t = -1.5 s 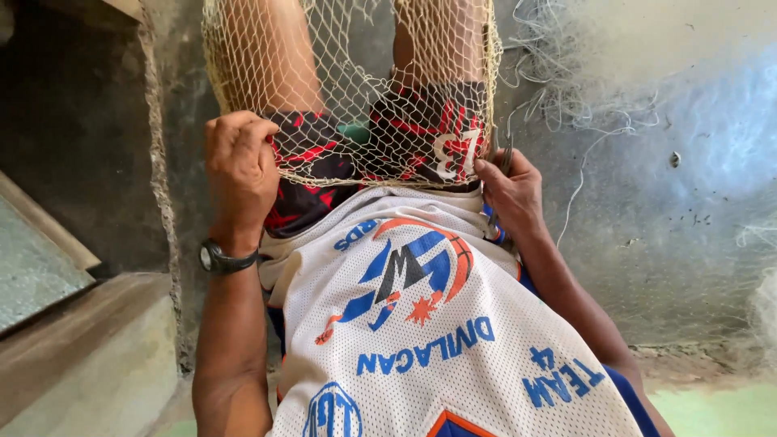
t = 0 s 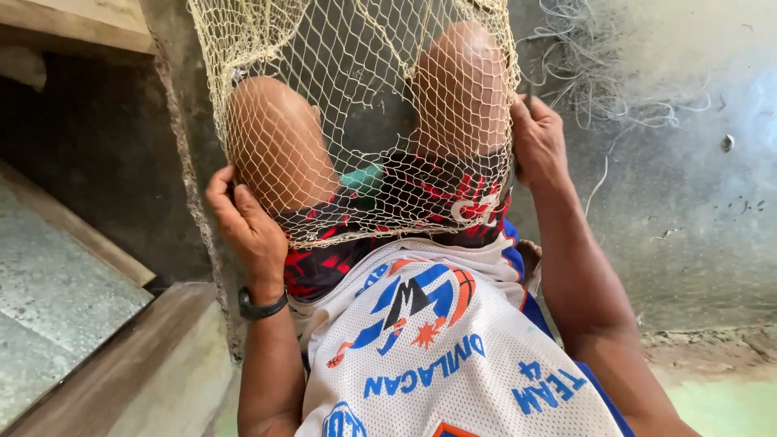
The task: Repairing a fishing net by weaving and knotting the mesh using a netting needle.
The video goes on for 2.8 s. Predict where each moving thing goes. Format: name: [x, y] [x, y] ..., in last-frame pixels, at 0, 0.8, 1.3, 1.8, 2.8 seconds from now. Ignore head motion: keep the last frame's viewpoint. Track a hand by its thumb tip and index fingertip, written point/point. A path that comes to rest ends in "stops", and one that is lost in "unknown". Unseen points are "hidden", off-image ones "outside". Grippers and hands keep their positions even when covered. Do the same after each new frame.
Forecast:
beige fishing net: [358, 115] [358, 114] [355, 109] [349, 106] [342, 113]
slim dark netting tool: [528, 102] [546, 117] [548, 109] [539, 118] [537, 121]
left hand: [236, 190]/[230, 169] [221, 170]/[214, 159] [189, 175]/[193, 164] [386, 163]/[394, 128] [370, 90]/[373, 85]
right hand: [517, 93]/[508, 105] [512, 117]/[516, 105] [528, 111]/[522, 104] [520, 116]/[514, 109] [521, 117]/[516, 112]

